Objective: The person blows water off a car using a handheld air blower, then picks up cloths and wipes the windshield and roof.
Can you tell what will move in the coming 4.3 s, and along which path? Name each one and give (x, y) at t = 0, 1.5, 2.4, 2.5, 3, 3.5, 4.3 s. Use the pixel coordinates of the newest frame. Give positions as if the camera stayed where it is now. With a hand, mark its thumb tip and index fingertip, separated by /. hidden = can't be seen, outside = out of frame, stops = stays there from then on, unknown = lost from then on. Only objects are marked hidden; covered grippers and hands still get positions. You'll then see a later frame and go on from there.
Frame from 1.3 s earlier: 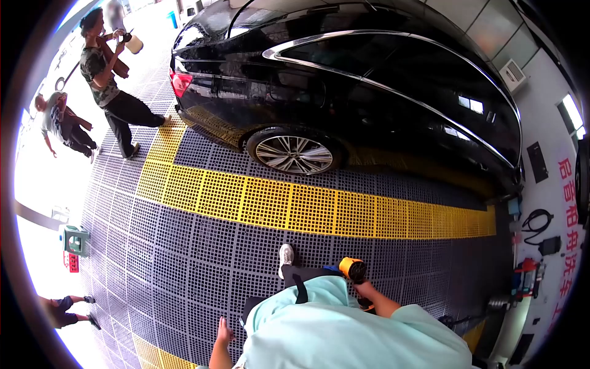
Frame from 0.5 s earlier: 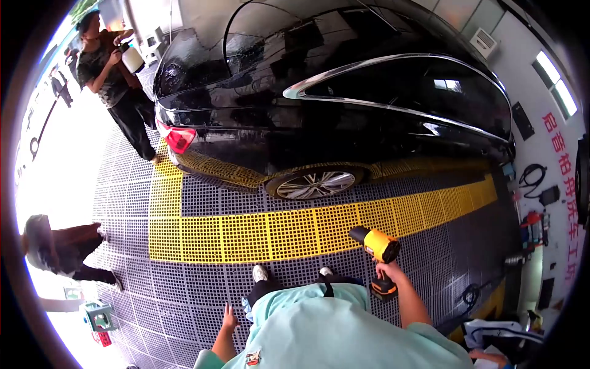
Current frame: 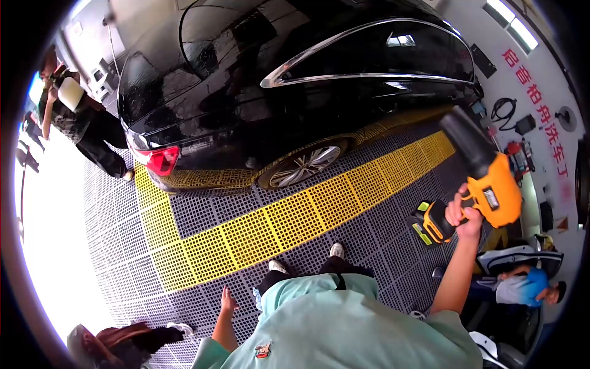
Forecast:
orange and black cordless air blower: (489, 189) (492, 229) (495, 157) (497, 142) (491, 102) (494, 87) (492, 86)
left hand: (228, 288)/(226, 284) (376, 199)/(368, 202) (442, 125)/(440, 131) (444, 127)/(441, 133) (444, 133)/(445, 142) (448, 123)/(449, 130) (469, 159)/(470, 164)
right hand: (468, 210)/(462, 191) (486, 231)/(484, 232) (493, 161)/(494, 159) (496, 146)/(497, 144) (491, 105)/(490, 106) (493, 92)/(492, 92) (493, 92)/(493, 93)

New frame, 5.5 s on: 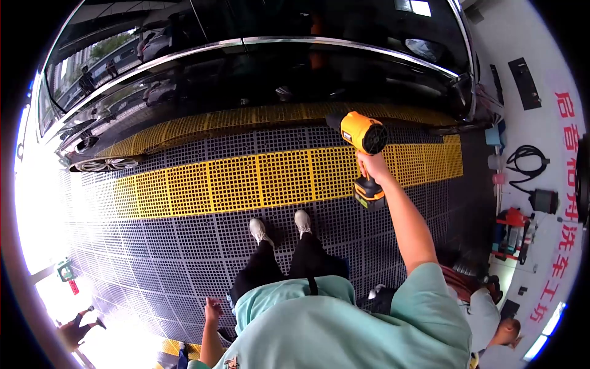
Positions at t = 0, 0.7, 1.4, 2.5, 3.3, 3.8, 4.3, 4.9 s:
orange and black cordless air blower: (362, 134) (305, 158) outside (105, 71) (45, 141) hidden (46, 163) (84, 176)
left hand: (206, 295)/(221, 301) (268, 334)/(276, 340) (252, 336)/(260, 340) (174, 314)/(182, 321) (141, 314)/(146, 319) (117, 299)/(122, 301) (111, 300)/(116, 303) (93, 296)/(98, 298)
right hand: (357, 154)/(361, 160) (306, 171)/(309, 166) (172, 16)/(185, 12) (114, 95)/(118, 94) (52, 155)/(55, 154) unknown

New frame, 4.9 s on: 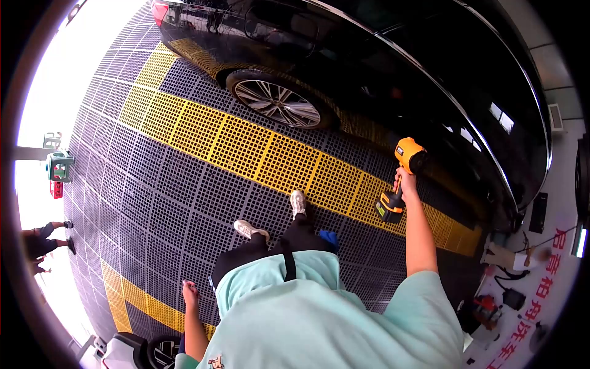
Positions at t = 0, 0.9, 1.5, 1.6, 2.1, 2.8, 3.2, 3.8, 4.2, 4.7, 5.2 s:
orange and black cordless air blower: (409, 157) (339, 29) outside outside outside (309, 72) (300, 61) (271, 24) (209, 75) (139, 18) outside
left hand: (183, 280)/(194, 284) (195, 291)/(206, 294) (161, 269)/(172, 274) (152, 262)/(163, 266) (137, 246)/(146, 252) (130, 234)/(138, 242) (135, 253)/(143, 261) (133, 246)/(141, 254) (128, 249)/(137, 257) (99, 236)/(105, 241) (75, 172)/(80, 178)
right hand: (398, 169)/(398, 173) (339, 65)/(339, 64) (266, 8)/(271, 12) (256, 0)/(260, 4) outside (297, 99)/(298, 99) (286, 89)/(287, 87) (261, 53)/(261, 51) (206, 95)/(208, 98) (136, 39)/(138, 41) (132, 3)/(135, 3)

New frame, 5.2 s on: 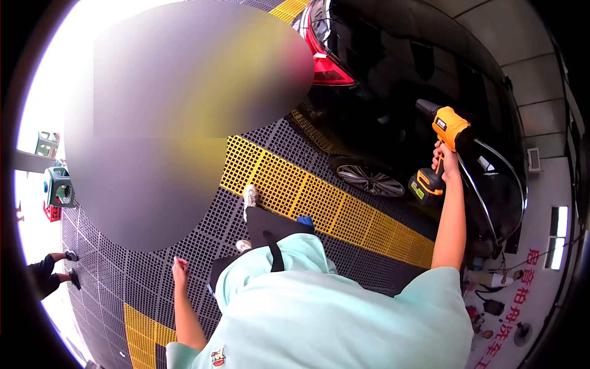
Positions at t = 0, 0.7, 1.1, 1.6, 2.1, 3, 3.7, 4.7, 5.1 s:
orange and black cordless air blower: (450, 128) (452, 80) (396, 34) outside (319, 32) (280, 27) (270, 39) outside outside
left hand: (174, 256)/(186, 264) (161, 208)/(170, 219) (132, 159)/(138, 171) (131, 110)/(134, 122) (129, 93)/(130, 103) (96, 121)/(97, 130) (102, 95)/(103, 103) (151, 9)/(149, 14) outside
right hand: (439, 146)/(438, 146) (444, 95)/(442, 96) (385, 50)/(385, 53) (323, 10)/(323, 12) (304, 42)/(305, 43) (266, 38)/(262, 42) (258, 43)/(269, 43) outside outside

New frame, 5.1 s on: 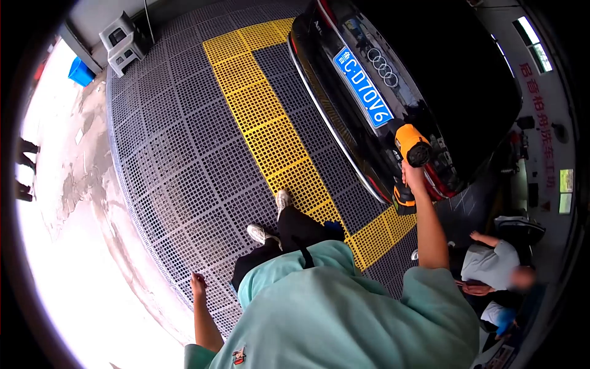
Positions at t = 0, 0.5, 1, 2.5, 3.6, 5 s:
orange and black cordless air blower: (412, 146) (359, 152) (353, 53) outside outside outside
left hand: (191, 270)/(203, 277) (167, 213)/(175, 227) (156, 165)/(162, 177) (218, 10)/(214, 15) outside outside
right hand: (402, 160)/(405, 167) (354, 158)/(359, 158) (344, 62)/(348, 62) outside outside outside

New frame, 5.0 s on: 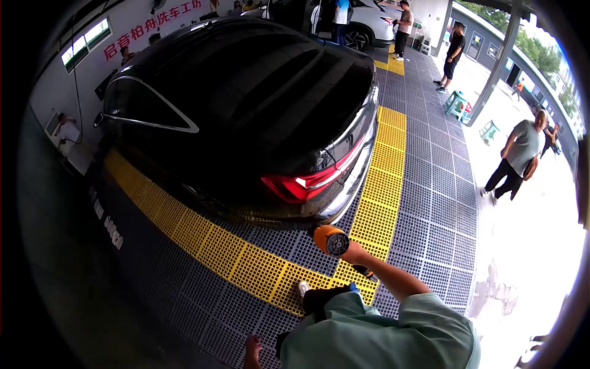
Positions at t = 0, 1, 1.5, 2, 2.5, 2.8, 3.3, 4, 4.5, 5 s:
orange and black cordless air blower: (330, 240) (167, 122) (210, 212) (174, 200) (129, 132) (118, 131) (127, 145) (119, 144) (135, 169) (147, 186)
left hand: (249, 333)/(258, 340) (184, 339)/(192, 344) (146, 303)/(150, 310) (128, 301)/(131, 306) (120, 289)/(121, 293) (104, 257)/(105, 261) (101, 227)/(102, 231) (95, 223)/(96, 227) (93, 229)/(93, 233) (91, 241)/(90, 244)
right hand: (327, 247)/(329, 241) (172, 147)/(176, 145) (210, 228)/(211, 231) (172, 212)/(176, 209) (130, 147)/(132, 147) (118, 145)/(120, 145) (124, 156)/(125, 156) (116, 154)/(118, 154) (131, 176)/(135, 174) (145, 190)/(149, 186)

